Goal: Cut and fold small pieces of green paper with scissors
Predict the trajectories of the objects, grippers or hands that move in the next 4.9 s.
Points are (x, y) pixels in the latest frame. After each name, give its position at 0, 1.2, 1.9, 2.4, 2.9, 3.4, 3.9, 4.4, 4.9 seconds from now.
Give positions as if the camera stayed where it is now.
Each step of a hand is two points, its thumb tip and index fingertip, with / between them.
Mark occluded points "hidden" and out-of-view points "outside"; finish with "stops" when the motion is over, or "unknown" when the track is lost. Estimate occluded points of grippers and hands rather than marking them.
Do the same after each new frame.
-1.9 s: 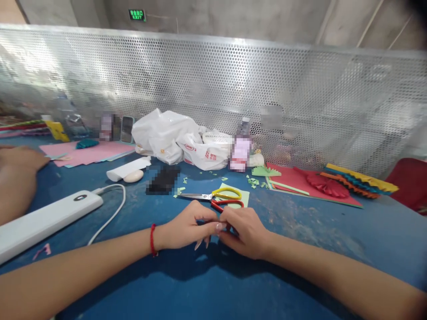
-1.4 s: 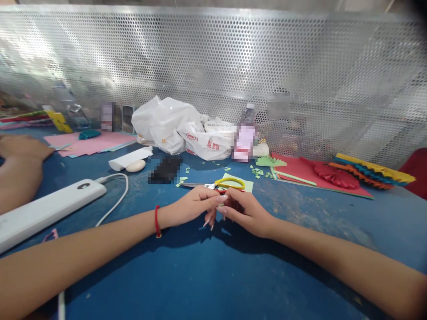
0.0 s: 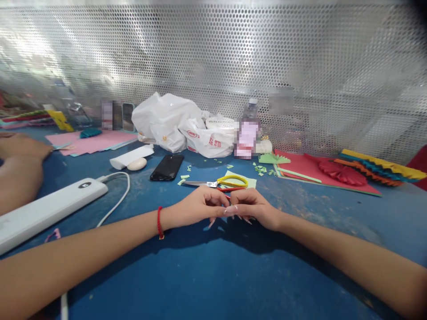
scissors with red and yellow handles: (219, 184) (243, 174) (249, 170) (236, 177) (238, 194) (237, 194) (232, 194) stops
small folded green paper piece: hidden (225, 207) (221, 193) (213, 175) (210, 170) (204, 167) (205, 172) stops
left hand: (233, 213)/(231, 216) (230, 214)/(221, 217) (227, 198)/(219, 207) (220, 180)/(211, 189) (216, 176)/(207, 185) (212, 171)/(198, 187) (213, 178)/(194, 195) (211, 178)/(192, 194) (209, 178)/(202, 188)
right hand: (227, 209)/(242, 217) (240, 188)/(245, 191) (238, 187)/(238, 182) (226, 188)/(233, 182) (225, 197)/(232, 199) (228, 197)/(236, 206) (228, 201)/(230, 208) (228, 198)/(234, 212) (229, 196)/(229, 216)

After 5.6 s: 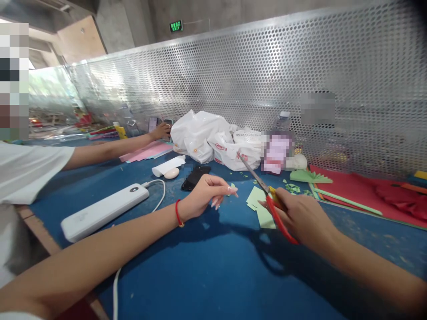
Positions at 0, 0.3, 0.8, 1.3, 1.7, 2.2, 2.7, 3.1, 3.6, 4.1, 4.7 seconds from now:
scissors with red and yellow handles: (270, 198) (262, 194) (263, 197) stops
small folded green paper piece: (233, 187) (257, 242) hidden hidden hidden hidden hidden hidden (257, 231) (255, 240) (253, 239)
left hand: (238, 191)/(236, 198) (262, 251)/(252, 254) (250, 240)/(238, 247) (260, 239)/(246, 244) (258, 244)/(249, 248) (257, 245)/(248, 246) (255, 245)/(240, 239) (253, 244)/(241, 241) (260, 242)/(240, 240) (264, 259)/(245, 252) (263, 249)/(250, 253)
right hand: (261, 206)/(277, 211) (267, 200)/(264, 191) (248, 232)/(260, 243) (249, 230)/(257, 241) (250, 229)/(259, 241) (249, 229)/(254, 245) (248, 229)/(249, 249) (248, 233)/(250, 250) (254, 222)/(261, 238) (249, 242)/(264, 256) (252, 240)/(258, 256)

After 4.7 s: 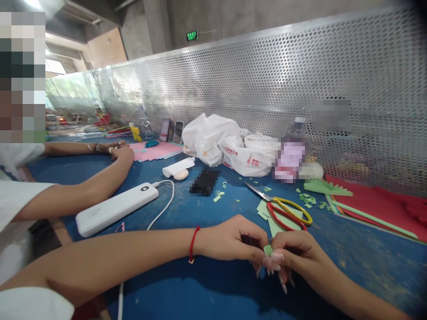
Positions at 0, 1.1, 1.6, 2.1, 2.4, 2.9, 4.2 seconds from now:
left hand: (281, 265)/(264, 267) (271, 249)/(265, 251) (275, 253)/(262, 258) (284, 271)/(258, 271) (280, 266)/(258, 272) (275, 249)/(262, 258) (277, 241)/(252, 254)
right hand: (267, 252)/(273, 270) (268, 242)/(274, 257) (267, 267)/(278, 270) (262, 266)/(278, 275) (260, 269)/(276, 274) (265, 246)/(273, 255) (262, 253)/(255, 258)

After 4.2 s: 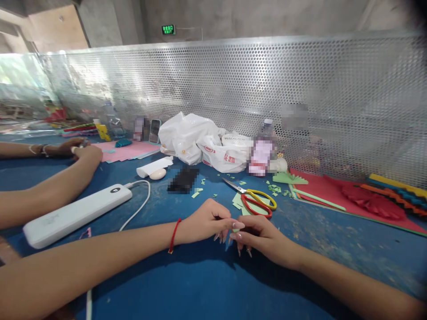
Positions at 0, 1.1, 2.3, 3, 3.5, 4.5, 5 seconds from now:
small folded green paper piece: (236, 229) (243, 232) (239, 232) (236, 223) (237, 219) (236, 222) (238, 220)
left hand: (245, 224)/(225, 240) (237, 259)/(252, 249) (250, 226)/(233, 241) (244, 214)/(231, 232) (245, 212)/(234, 226) (245, 217)/(231, 231) (245, 222)/(231, 227)
right hand: (232, 235)/(227, 241) (239, 237)/(241, 241) (232, 243)/(244, 242) (237, 220)/(240, 234) (239, 213)/(241, 228) (238, 219)/(238, 225) (239, 215)/(240, 223)

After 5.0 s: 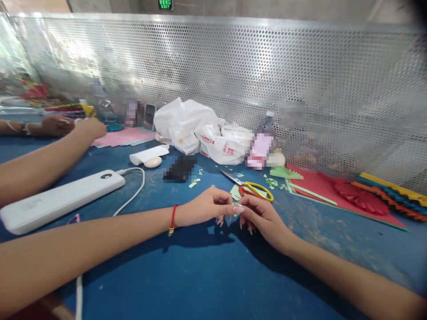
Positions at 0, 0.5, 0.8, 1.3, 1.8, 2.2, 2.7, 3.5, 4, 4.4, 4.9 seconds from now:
small folded green paper piece: (236, 211) (235, 202) (232, 197) (233, 201) (230, 210) (231, 210) (233, 210) (235, 204) (235, 202) (235, 205) (238, 204)
left hand: (243, 213)/(229, 217) (241, 199)/(233, 215) (235, 190)/(230, 206) (231, 204)/(232, 216) (228, 212)/(223, 223) (229, 212)/(221, 222) (227, 214)/(224, 224) (238, 204)/(232, 208) (237, 206)/(232, 207) (237, 202)/(232, 206) (238, 207)/(232, 212)
right hand: (237, 206)/(238, 214) (242, 198)/(239, 199) (239, 219)/(236, 204) (240, 208)/(236, 207) (239, 212)/(235, 214) (238, 210)/(236, 212) (237, 210)/(238, 213) (242, 204)/(241, 206) (241, 204)/(238, 205) (234, 211)/(239, 204) (238, 207)/(240, 209)

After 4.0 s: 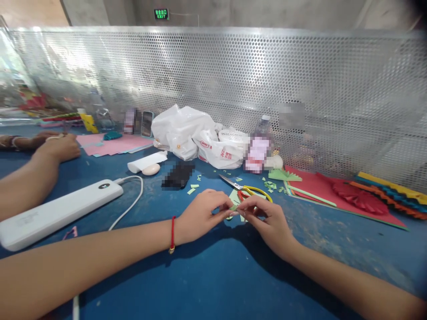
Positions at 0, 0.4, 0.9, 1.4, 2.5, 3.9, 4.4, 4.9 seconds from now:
left hand: (236, 212)/(232, 213) (236, 208)/(231, 212) (237, 213)/(232, 218) (237, 214)/(235, 217) (235, 210)/(234, 212) (228, 216)/(229, 219) (227, 217)/(227, 222) (232, 211)/(229, 220)
right hand: (241, 210)/(237, 211) (234, 217)/(238, 210) (237, 213)/(240, 215) (240, 215)/(242, 211) (241, 211)/(239, 211) (237, 211)/(237, 214) (238, 214)/(237, 214) (241, 210)/(250, 214)

